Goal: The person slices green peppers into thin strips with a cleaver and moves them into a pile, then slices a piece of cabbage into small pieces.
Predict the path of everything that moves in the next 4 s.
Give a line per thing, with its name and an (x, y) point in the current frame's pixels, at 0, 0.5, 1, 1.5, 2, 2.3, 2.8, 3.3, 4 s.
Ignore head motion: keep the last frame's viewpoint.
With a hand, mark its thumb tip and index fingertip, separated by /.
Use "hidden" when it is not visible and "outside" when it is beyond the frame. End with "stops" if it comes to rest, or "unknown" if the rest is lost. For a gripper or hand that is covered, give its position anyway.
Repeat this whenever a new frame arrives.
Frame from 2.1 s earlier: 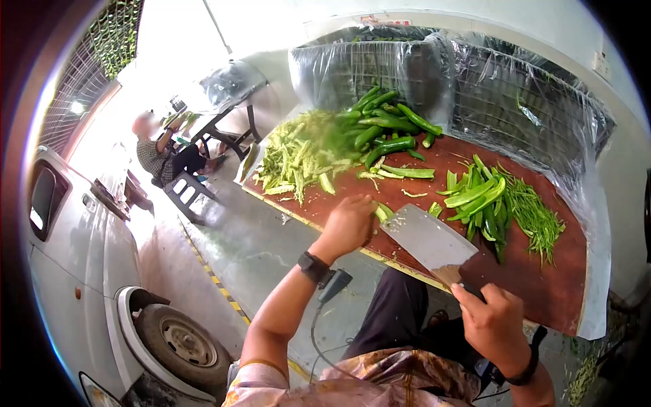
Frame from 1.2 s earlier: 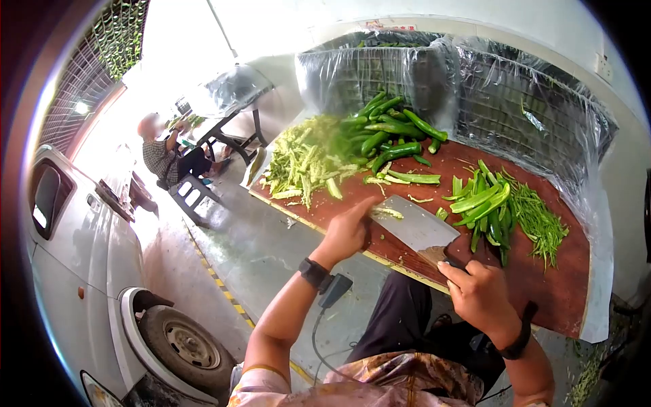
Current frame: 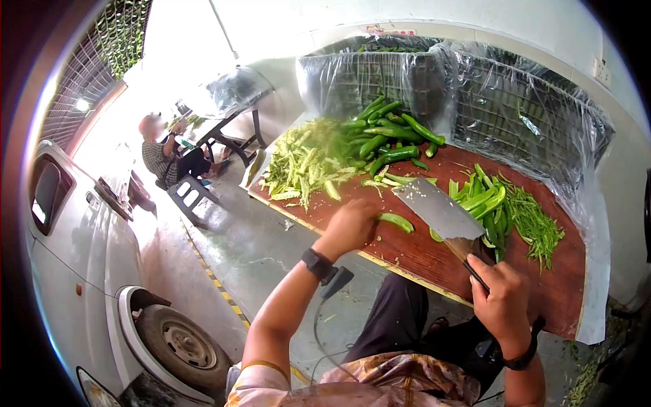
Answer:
steel cleaver with black handle: (444, 217) (423, 246) (393, 211) (467, 190) (511, 186) (508, 181) (476, 189) (433, 231) (433, 254)
short green pepper slice: (394, 221) (369, 214) (369, 218) (367, 201) (424, 190) (451, 185) hidden hidden hidden
long green pepper slice: (407, 180) (407, 180) (407, 180) (407, 180) (422, 182) (454, 190) hidden hidden hidden
green pepper: (394, 156) (394, 156) (394, 156) (394, 156) (394, 156) (394, 156) (400, 157) (377, 213) (386, 228)
left hand: (376, 223)/(380, 212) (387, 245)/(385, 237) (385, 245)/(384, 240) (375, 225)/(367, 223) (416, 172)/(417, 164) (439, 197)/(442, 178) (393, 163)/(391, 154) (366, 214)/(374, 198) (378, 240)/(388, 218)
right hand: (477, 278)/(472, 255) (459, 298)/(450, 278) (417, 255)/(408, 237) (500, 248)/(498, 225) (540, 256)/(545, 233) (538, 250)/(544, 228) (513, 247)/(514, 230) (471, 276)/(461, 275) (449, 299)/(437, 305)

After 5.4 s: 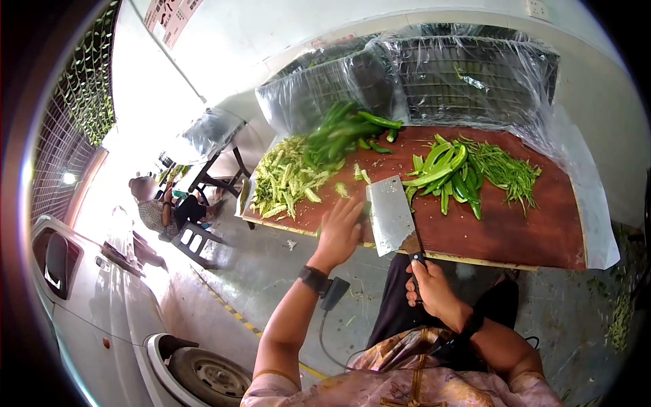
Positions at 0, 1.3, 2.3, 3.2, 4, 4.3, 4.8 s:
steel cleaver with black handle: (394, 220) (370, 220) (360, 227) (355, 230) (394, 187) (402, 225) (396, 233)
green pepper: (363, 209) (355, 215) (355, 223) (357, 219) (355, 214) (354, 209) (359, 209)
left hand: (356, 225)/(359, 201) (349, 230)/(338, 204) (338, 237)/(326, 211) (344, 231)/(340, 206) (334, 216)/(334, 206) (351, 232)/(349, 226) (365, 242)/(361, 237)
right hand: (413, 259)/(409, 270) (393, 258)/(391, 268) (390, 261)/(389, 271) (382, 261)/(382, 271) (429, 240)/(424, 227) (451, 269)/(442, 247) (435, 284)/(417, 267)

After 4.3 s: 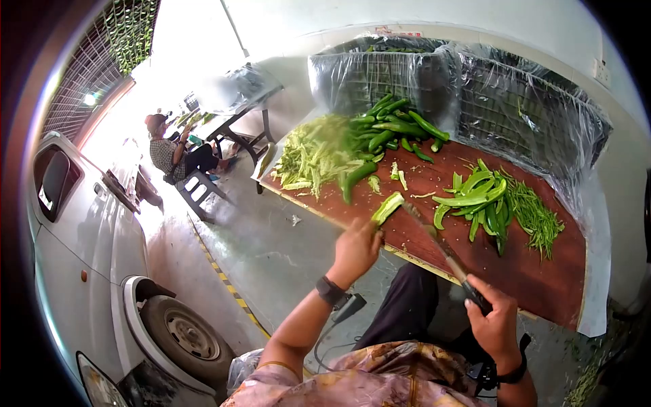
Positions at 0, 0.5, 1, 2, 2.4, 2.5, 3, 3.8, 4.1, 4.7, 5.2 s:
steel cleaver with black handle: (437, 242) (431, 250) (420, 239) (397, 187) (424, 236) (422, 233) (408, 186) (428, 232) (424, 235) (404, 219) (397, 186)
green pepper: (387, 210) (392, 211) (382, 205) (380, 206) (378, 205) (379, 205) (380, 212) (387, 203) (389, 203) (377, 197) (381, 206)
left hand: (378, 232)/(376, 224) (388, 246)/(387, 240) (390, 241)/(388, 236) (387, 236)/(388, 225) (386, 238)/(388, 227) (386, 237)/(389, 225) (373, 231)/(380, 216) (382, 231)/(385, 222) (383, 234)/(386, 224) (386, 232)/(384, 229) (385, 229)/(383, 225)
right hand: (470, 299)/(470, 276) (454, 310)/(443, 289) (437, 298)/(429, 277) (416, 229)/(410, 209) (452, 290)/(441, 271) (445, 290)/(433, 270) (432, 239)/(425, 217) (454, 287)/(447, 267) (447, 295)/(435, 271) (424, 276)/(415, 256) (418, 227)/(414, 207)

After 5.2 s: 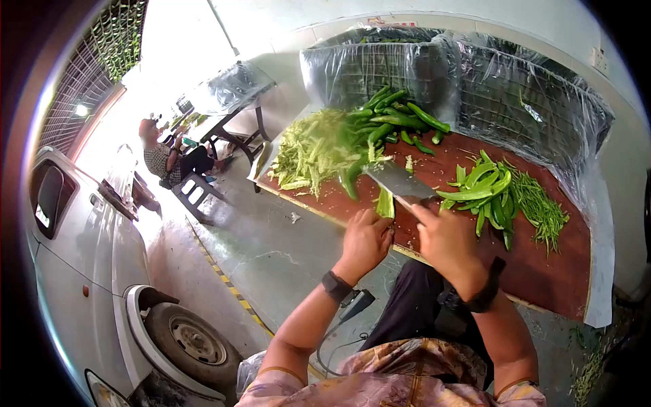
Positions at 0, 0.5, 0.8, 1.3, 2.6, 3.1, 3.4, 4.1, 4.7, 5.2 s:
steel cleaver with black handle: (401, 183) (480, 177) (453, 205) (433, 222) (417, 214) (415, 210) (413, 207) (391, 189) (398, 205) (376, 179)
green pepper: (384, 203) (425, 181) (431, 184) (441, 191) stops
green pepper half: (352, 176) (352, 176) (360, 165) (365, 187) (385, 190) (373, 189) (373, 187) (364, 188) (363, 196) (381, 206)
left hand: (389, 228)/(387, 223) (424, 187)/(424, 171) (365, 189)/(363, 180) (360, 202)/(364, 197) (380, 219)/(380, 216) (387, 220)/(384, 218) (382, 216)/(382, 214) (378, 213)/(376, 208) (377, 223)/(374, 216) (381, 231)/(381, 224)
right hand: (424, 225)/(420, 204) (502, 236)/(505, 214) (483, 266)/(483, 240) (465, 275)/(460, 251) (439, 267)/(437, 261) (438, 261)/(436, 255) (433, 259)/(429, 248) (407, 234)/(397, 212) (427, 258)/(414, 234) (403, 212)/(396, 190)

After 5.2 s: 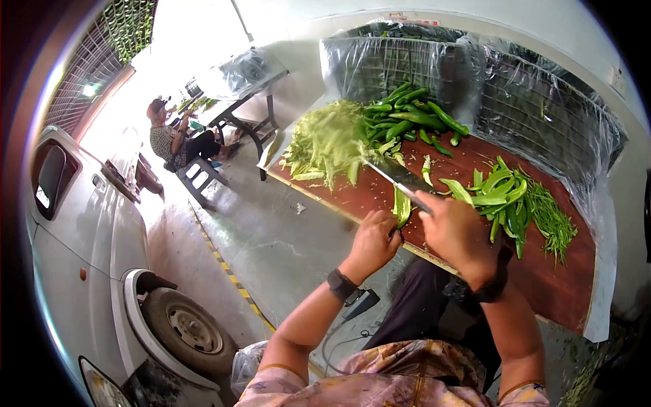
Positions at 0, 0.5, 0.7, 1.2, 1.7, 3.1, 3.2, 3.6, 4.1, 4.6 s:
steel cleaver with black handle: (399, 177) (444, 226) (421, 196) (446, 202) (441, 224) (417, 186) (428, 199) (428, 222) (391, 165) (506, 193)
green pepper half: (402, 206) (401, 198) (401, 206) (410, 216) (403, 215) (393, 202) (392, 203) (387, 200) (390, 204) (469, 214)
left hand: (397, 230)/(397, 223) (406, 231)/(406, 222) (407, 228)/(407, 222) (396, 205)/(398, 197) (394, 228)/(398, 221) (405, 235)/(409, 223) (405, 234)/(408, 223) (403, 237)/(406, 228) (401, 234)/(404, 226) (403, 210)/(407, 201)
right hand: (424, 213)/(418, 190) (469, 281)/(459, 257) (442, 239)/(435, 218) (475, 257)/(475, 230) (465, 284)/(462, 258) (441, 230)/(436, 207) (462, 252)/(457, 227) (459, 278)/(446, 257) (423, 208)/(420, 186) (534, 258)/(536, 234)

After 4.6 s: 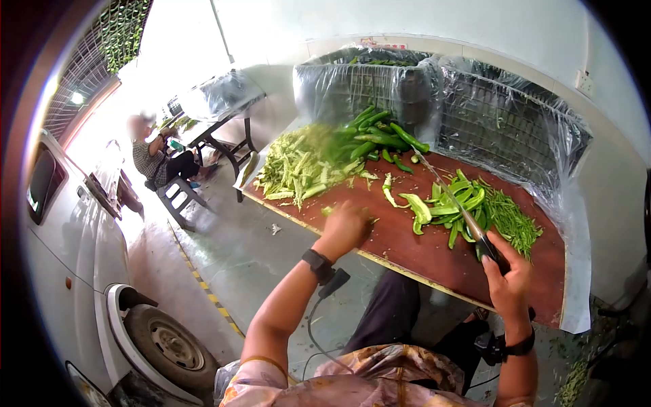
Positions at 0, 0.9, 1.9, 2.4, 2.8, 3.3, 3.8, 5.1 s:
steel cleaver with black handle: (454, 199) (420, 213) (437, 182) (369, 195) (340, 177) (319, 130) (389, 123) (321, 149)
heap of pale green vegetable strips: (303, 163) (303, 163) (303, 163) (297, 161) (293, 156) (286, 150) (304, 165) (304, 158)
left hand: (365, 223)/(369, 215) (307, 318)/(302, 305) (369, 198)/(370, 187) (308, 186)/(312, 172) (305, 191)/(310, 174) (303, 150)/(315, 132) (291, 150)/(298, 140) (308, 155)/(315, 146)
right hand: (486, 255)/(487, 234) (445, 252)/(436, 246) (481, 197)/(472, 201) (418, 190)/(414, 199) (380, 174)/(377, 184) (351, 128)/(348, 137) (403, 148)/(406, 151) (321, 185)/(332, 188)

